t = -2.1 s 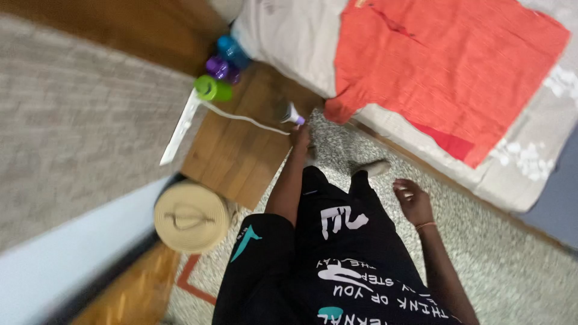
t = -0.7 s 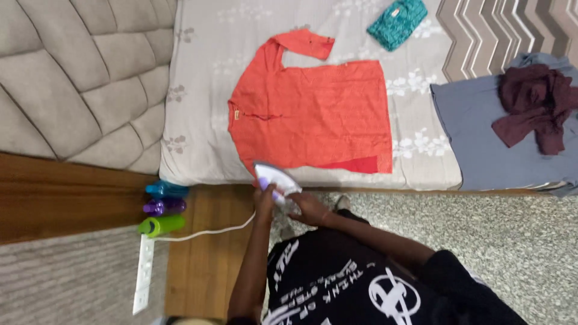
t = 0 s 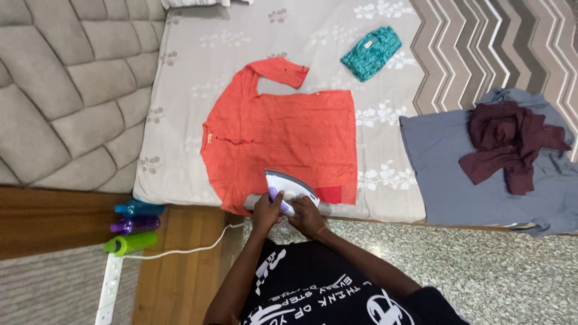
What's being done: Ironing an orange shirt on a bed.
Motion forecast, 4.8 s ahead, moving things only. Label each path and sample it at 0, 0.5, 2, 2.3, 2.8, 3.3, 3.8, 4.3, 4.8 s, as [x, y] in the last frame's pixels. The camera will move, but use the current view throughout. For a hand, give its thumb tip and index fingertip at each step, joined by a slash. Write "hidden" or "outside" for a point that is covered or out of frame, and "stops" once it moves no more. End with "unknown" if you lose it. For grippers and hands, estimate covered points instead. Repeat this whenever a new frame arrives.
white and purple clothes iron: [289, 191] [309, 191] [308, 236] [312, 235] [336, 232] [296, 203] [348, 204] [381, 210] [314, 202]
left hand: [282, 191]/[278, 201] [303, 187]/[294, 200] [268, 216]/[266, 209] [278, 218]/[278, 195] [270, 210]/[270, 199] [268, 212]/[246, 186] [266, 214]/[238, 191] stops
right hand: [289, 218]/[288, 207] [306, 213]/[306, 196] [301, 225]/[308, 222] [309, 221]/[314, 218] [330, 216]/[337, 216] [290, 188]/[297, 189] [343, 190]/[352, 193] [380, 199]/[386, 204] [308, 184]/[318, 185]

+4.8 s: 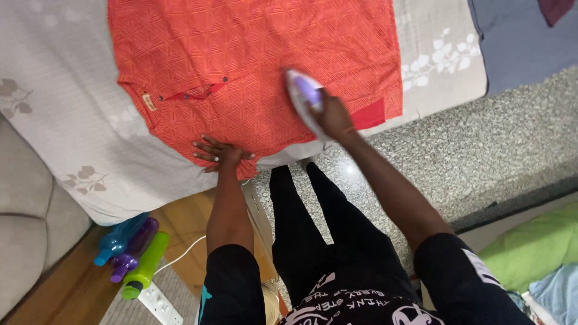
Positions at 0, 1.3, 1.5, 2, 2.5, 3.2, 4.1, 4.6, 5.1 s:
white and purple clothes iron: [307, 99] [392, 57] [313, 73] [271, 45] [368, 11] [377, 107] [375, 125] [372, 116] [370, 97]
left hand: [254, 151]/[199, 137] [253, 150]/[199, 140] [253, 150]/[201, 139] [253, 152]/[199, 140] [253, 152]/[199, 140] [255, 154]/[202, 145] outside unknown
right hand: [307, 101]/[317, 90] [393, 52]/[403, 53] [317, 72]/[327, 70] [268, 47]/[280, 34] outside [378, 108]/[385, 110] [374, 130]/[380, 127] [369, 125]/[374, 121] [367, 105]/[374, 101]

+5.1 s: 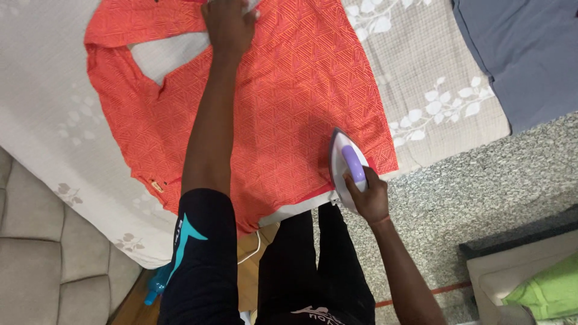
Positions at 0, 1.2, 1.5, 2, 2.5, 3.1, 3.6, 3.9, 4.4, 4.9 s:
white and purple clothes iron: [349, 165] [276, 98] [325, 82] [324, 84] [281, 76] [351, 41] [261, 97] [303, 56] [346, 49] [259, 102]
right hand: [345, 176]/[353, 168] [272, 100]/[286, 89] [325, 79]/[335, 74] [326, 85]/[332, 78] [280, 75]/[292, 65] [350, 32]/[361, 32] [261, 102]/[270, 84] [303, 56]/[315, 44] [346, 40]/[361, 36] [258, 103]/[266, 87]

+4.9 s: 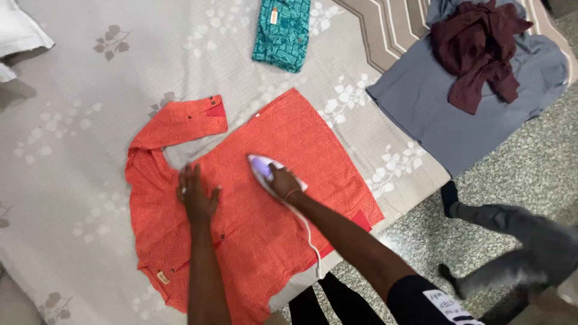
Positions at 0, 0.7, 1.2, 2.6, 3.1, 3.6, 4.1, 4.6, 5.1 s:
white and purple clothes iron: [267, 173] [327, 138] [239, 224] [257, 230] [323, 189] [298, 210] [295, 222] [345, 194] [325, 216]
left hand: [222, 188]/[198, 166] [228, 271]/[201, 270] [249, 268]/[203, 263] [248, 264]/[202, 261] [246, 267]/[198, 264] [244, 264]/[199, 262] [246, 268]/[200, 266] [244, 268]/[198, 266] [247, 266]/[204, 263]
right hand: [267, 172]/[271, 163] [322, 138]/[331, 134] [233, 230]/[237, 218] [253, 236]/[259, 226] [322, 185]/[329, 180] [302, 214]/[310, 205] [294, 223]/[301, 216] [345, 190]/[352, 187] [326, 218]/[333, 210]

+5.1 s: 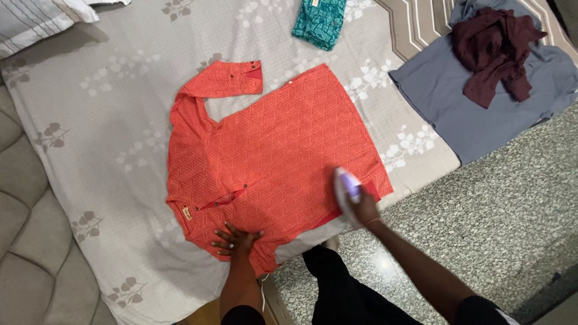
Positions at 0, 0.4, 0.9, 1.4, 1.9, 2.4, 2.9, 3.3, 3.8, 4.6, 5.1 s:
white and purple clothes iron: [348, 191] [297, 212] [359, 192] [384, 192] [328, 213] [403, 203] [355, 188] [403, 196] [411, 254] [404, 254] [406, 256]
left hand: [264, 231]/[224, 221] [263, 232]/[222, 222] [265, 238]/[223, 231] [263, 239]/[220, 232] [263, 239]/[220, 233] [262, 240]/[218, 233] [260, 238]/[217, 231] [261, 240]/[218, 233] [262, 234]/[221, 226] [353, 168]/[351, 165] [356, 193]/[360, 179]
right hand: [349, 193]/[357, 188] [296, 217]/[301, 208] [359, 191]/[367, 186] [381, 189]/[389, 190] [330, 218]/[334, 211] [401, 202]/[408, 201] [354, 187]/[361, 184] [406, 195]/[411, 194] [415, 252]/[418, 256] [405, 260]/[406, 262] [407, 263]/[407, 264]

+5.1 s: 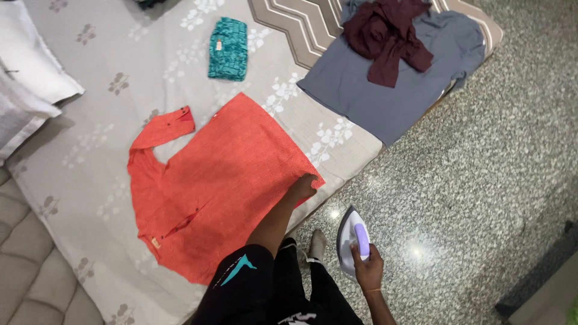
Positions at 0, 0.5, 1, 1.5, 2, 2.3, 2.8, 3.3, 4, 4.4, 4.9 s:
white and purple clothes iron: [354, 240] [334, 241] [278, 261] [250, 286] [235, 298] [234, 293] [234, 254] [246, 221] [240, 222] [237, 232] [232, 239]
left hand: [316, 192]/[319, 178] [272, 254]/[272, 248] [237, 273]/[233, 264] [234, 307]/[232, 297] outside/[194, 322] outside [209, 299]/[204, 294] [226, 282]/[221, 275] [213, 273]/[215, 266] [206, 272]/[209, 267] [205, 282]/[207, 275]
right hand: [353, 247]/[357, 249] [332, 247]/[337, 244] [280, 270]/[283, 263] [251, 297]/[257, 294] [235, 309]/[239, 303] [234, 302]/[237, 296] [236, 263]/[241, 257] [247, 231]/[252, 228] [241, 229]/[244, 226] [234, 238]/[243, 238] [230, 246]/[238, 245]

